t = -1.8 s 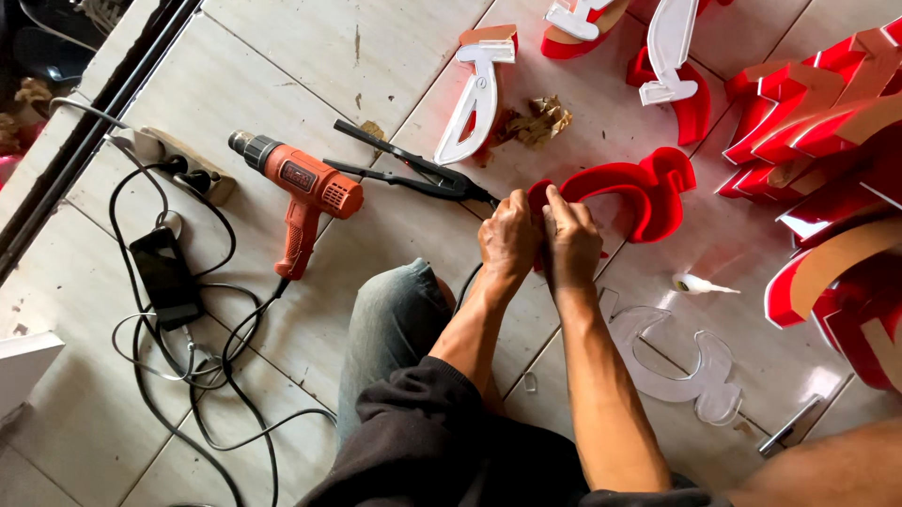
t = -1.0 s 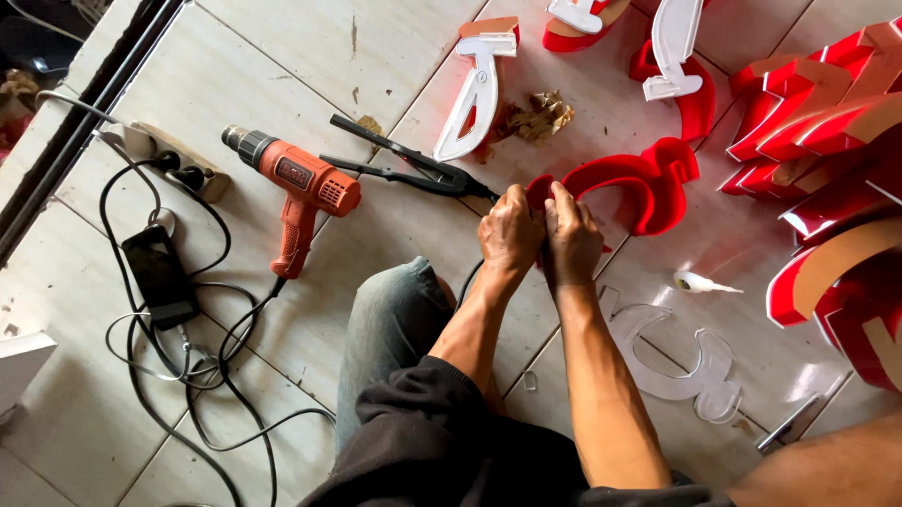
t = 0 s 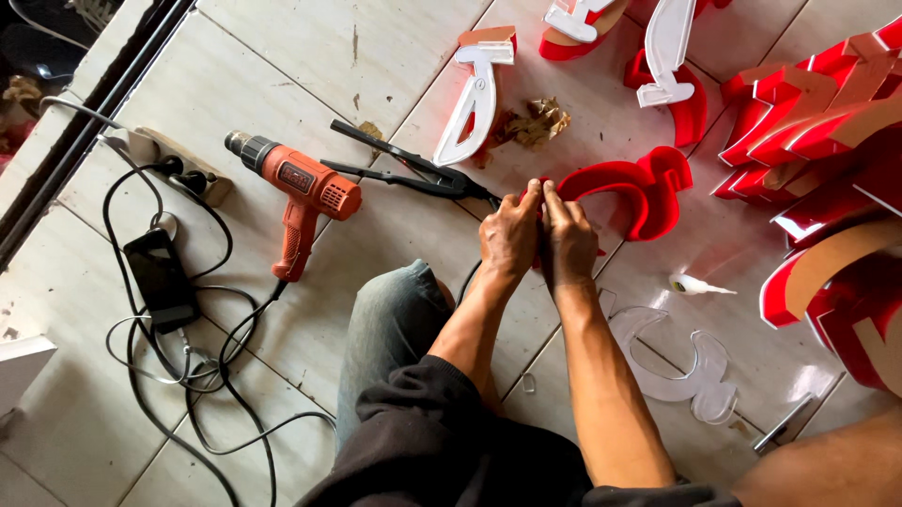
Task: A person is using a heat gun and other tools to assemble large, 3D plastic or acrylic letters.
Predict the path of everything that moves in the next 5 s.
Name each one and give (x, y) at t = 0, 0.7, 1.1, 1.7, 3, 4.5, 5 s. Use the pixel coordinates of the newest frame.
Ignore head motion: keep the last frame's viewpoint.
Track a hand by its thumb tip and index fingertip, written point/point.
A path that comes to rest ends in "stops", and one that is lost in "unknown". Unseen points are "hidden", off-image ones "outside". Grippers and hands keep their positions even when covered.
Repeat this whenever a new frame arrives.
left hand: (530, 212)/(540, 183) (531, 212)/(523, 185) (531, 214)/(522, 192) (532, 214)/(525, 193) (531, 209)/(523, 208) stops
right hand: (545, 209)/(547, 182) (547, 206)/(557, 196) stops

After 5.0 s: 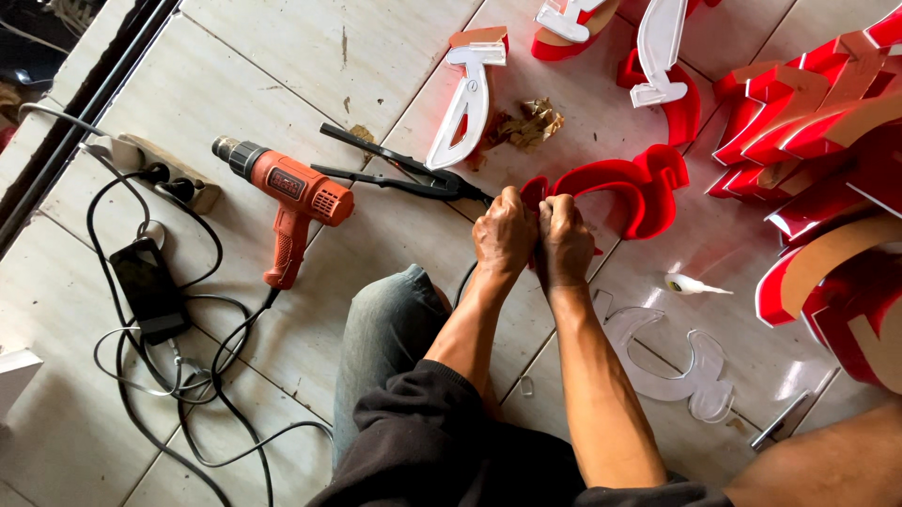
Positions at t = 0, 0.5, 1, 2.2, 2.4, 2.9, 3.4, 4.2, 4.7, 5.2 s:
left hand: (525, 209)/(516, 209) (524, 209)/(516, 208) (523, 207)/(517, 208) (527, 214)/(517, 204) (529, 214)/(514, 207) (524, 218)/(510, 222) (624, 355)/(619, 345) (575, 338)/(588, 324) (625, 367)/(617, 345) (610, 388)/(626, 373)
right hand: (543, 204)/(550, 204) (543, 204)/(549, 204) (542, 204)/(548, 205) (543, 204)/(550, 204) (545, 205)/(551, 203) (557, 239)/(560, 215) (673, 384)/(673, 380) (662, 392)/(669, 380) (618, 391)/(622, 378) (638, 382)/(645, 383)

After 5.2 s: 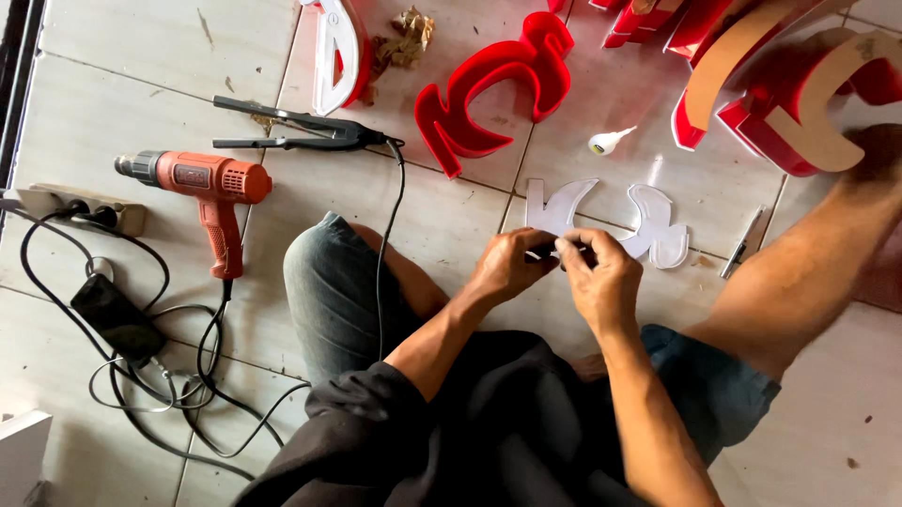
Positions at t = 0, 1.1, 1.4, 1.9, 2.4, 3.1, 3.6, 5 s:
small clear plastic strip: (558, 253) (541, 241) (543, 241) (541, 243) (540, 243) (541, 244) (541, 245) hidden
left hand: (550, 260)/(560, 241) (525, 234)/(528, 211) (528, 236)/(530, 216) (517, 232)/(531, 219) (521, 229)/(533, 214) (532, 239)/(531, 217) (521, 230)/(529, 223) (422, 240)/(421, 218)
right hand: (560, 240)/(566, 238) (555, 257)/(561, 226) (559, 256)/(560, 226) (560, 257)/(556, 228) (553, 257)/(553, 229) (561, 262)/(556, 229) (560, 256)/(556, 229) (574, 272)/(579, 244)

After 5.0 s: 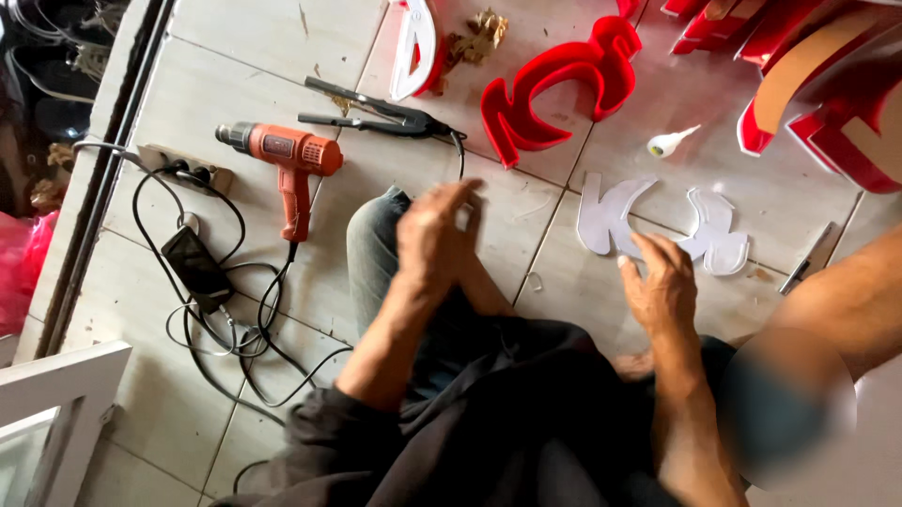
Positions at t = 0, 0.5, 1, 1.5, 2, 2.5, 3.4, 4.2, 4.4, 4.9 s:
orange heat gun: (280, 146) (278, 146) (272, 154) (536, 272) (535, 280) (537, 279) (558, 300) stops
left hand: (479, 212)/(481, 190) (312, 213)/(270, 184) (303, 210)/(292, 208) (506, 336)/(496, 296) (500, 344)/(498, 306) (507, 342)/(497, 304) (513, 361)/(502, 306) stops
right hand: (622, 264)/(630, 237) (522, 218)/(512, 209) (610, 221)/(616, 221) (617, 218)/(614, 221) (607, 219)/(608, 218) (589, 221)/(589, 219) (599, 219)/(601, 215) stops

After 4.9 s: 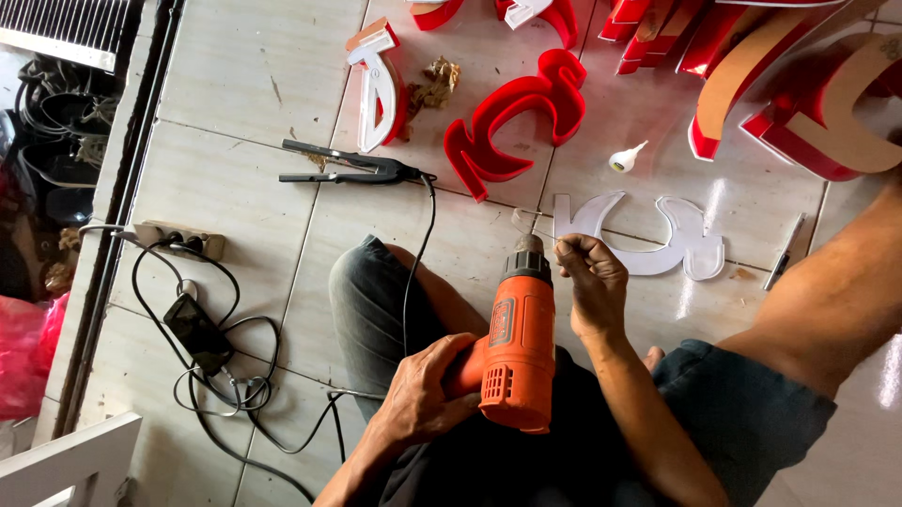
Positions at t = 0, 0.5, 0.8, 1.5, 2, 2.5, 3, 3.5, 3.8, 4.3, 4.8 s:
orange heat gun: (520, 335) (520, 335) (515, 333) (500, 325) (532, 302) (550, 287) (552, 276) (573, 257) (563, 231) (553, 202) (550, 181)
flat white letter cutout: (641, 262) (641, 262) (641, 262) (641, 262) (641, 262) (641, 262) (657, 258) (675, 305) (674, 304) (649, 303) (648, 304)
left hand: (491, 399)/(476, 341) (491, 398)/(474, 340) (486, 397)/(472, 342) (477, 384)/(458, 346) (503, 352)/(478, 321) (519, 342)/(499, 300) (515, 335)/(503, 289) (534, 313)/(520, 273) (531, 293)/(513, 253) (529, 261)/(504, 230) (530, 233)/(503, 207)
right hand: (561, 247)/(560, 242) (562, 247)/(565, 241) (568, 246)/(568, 242) (556, 260)/(550, 246) (711, 301)/(705, 281) (681, 277)/(672, 263) (602, 287)/(609, 249) (625, 324)/(630, 288) (622, 320)/(630, 288) (619, 315)/(628, 284) (620, 312)/(630, 284)

